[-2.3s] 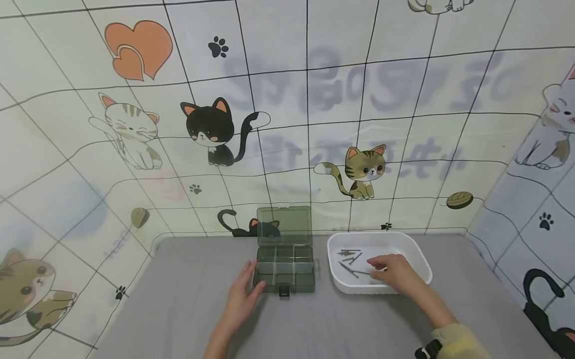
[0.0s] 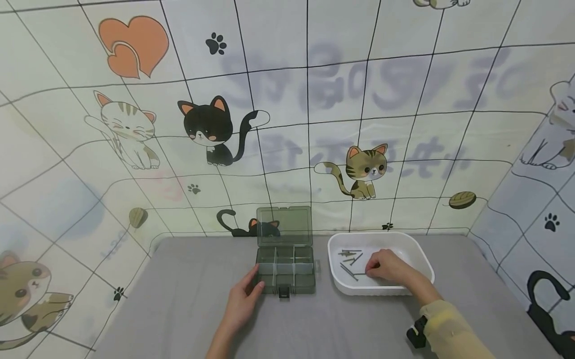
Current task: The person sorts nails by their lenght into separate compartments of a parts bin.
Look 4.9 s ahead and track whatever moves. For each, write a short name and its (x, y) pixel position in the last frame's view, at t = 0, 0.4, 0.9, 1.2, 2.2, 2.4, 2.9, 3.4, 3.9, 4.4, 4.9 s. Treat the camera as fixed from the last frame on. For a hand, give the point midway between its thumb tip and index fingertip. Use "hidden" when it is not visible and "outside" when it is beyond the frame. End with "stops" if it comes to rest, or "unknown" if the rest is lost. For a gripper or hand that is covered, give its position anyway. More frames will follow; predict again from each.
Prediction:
long silver nail: (361, 273) (363, 270) (361, 266) (357, 259) (324, 260) (317, 261) (307, 262) (306, 263) (304, 264) hidden hidden
right hand: (371, 275) (370, 273) (369, 269) (363, 264) (332, 261) (325, 263) (315, 267) (314, 267) (312, 268) (320, 262) (356, 253)

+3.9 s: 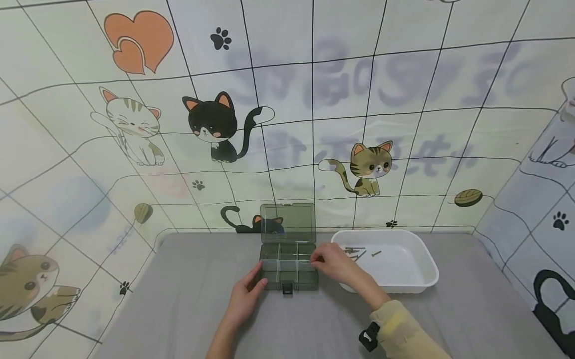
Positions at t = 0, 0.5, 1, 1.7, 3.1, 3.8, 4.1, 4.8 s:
right hand: (315, 265) (324, 260) (360, 251) (379, 254) (365, 256) (368, 259) stops

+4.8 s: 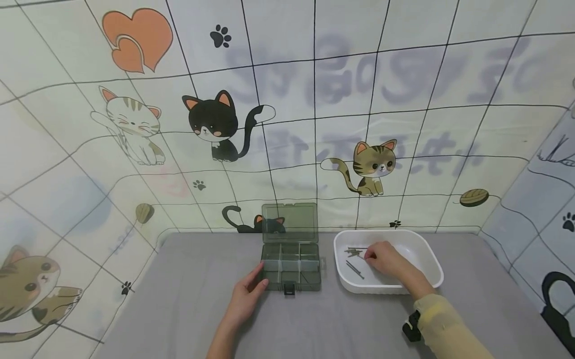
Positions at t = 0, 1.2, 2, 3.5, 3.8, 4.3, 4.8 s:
long silver nail: (362, 257) (360, 257) (353, 251) (308, 261) (306, 261) (305, 271) (305, 271)
right hand: (370, 262) (366, 262) (360, 256) (316, 264) (313, 263) (325, 256) (346, 253)

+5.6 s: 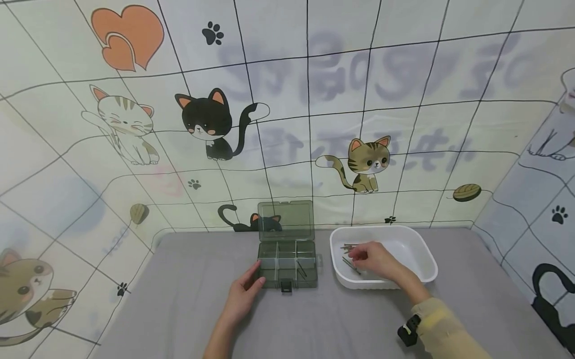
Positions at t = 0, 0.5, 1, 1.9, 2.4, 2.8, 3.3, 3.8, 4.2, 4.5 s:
long silver nail: (350, 263) (349, 262) (347, 261) (346, 260) (347, 257) (348, 253) (350, 252) (349, 251) (345, 249) (338, 248)

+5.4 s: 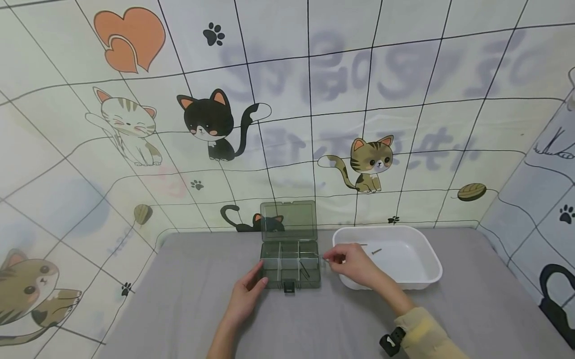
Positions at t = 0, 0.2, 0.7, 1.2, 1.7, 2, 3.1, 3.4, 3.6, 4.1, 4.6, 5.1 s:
long silver nail: (322, 257) (318, 257) (309, 258) (307, 262) (306, 268) stops
right hand: (332, 263) (327, 261) (319, 265) (315, 266) (321, 259) (329, 253) (354, 260) (357, 262) stops

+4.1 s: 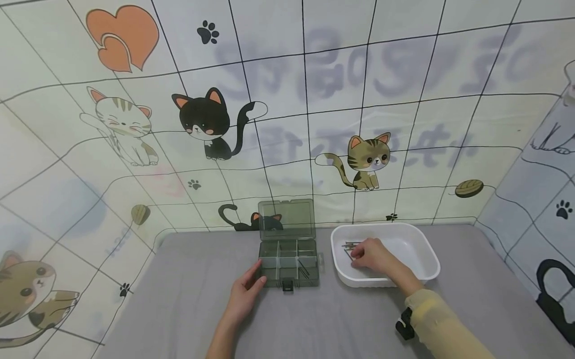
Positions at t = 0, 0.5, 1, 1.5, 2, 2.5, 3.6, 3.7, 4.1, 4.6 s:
long silver nail: (349, 257) (347, 258) (348, 258) (348, 254) (348, 250) (337, 252) (321, 257) (319, 257) (316, 259) (310, 261)
right hand: (355, 262) (357, 260) (357, 261) (357, 258) (357, 254) (346, 256) (330, 261) (329, 261) (325, 263) (318, 267)

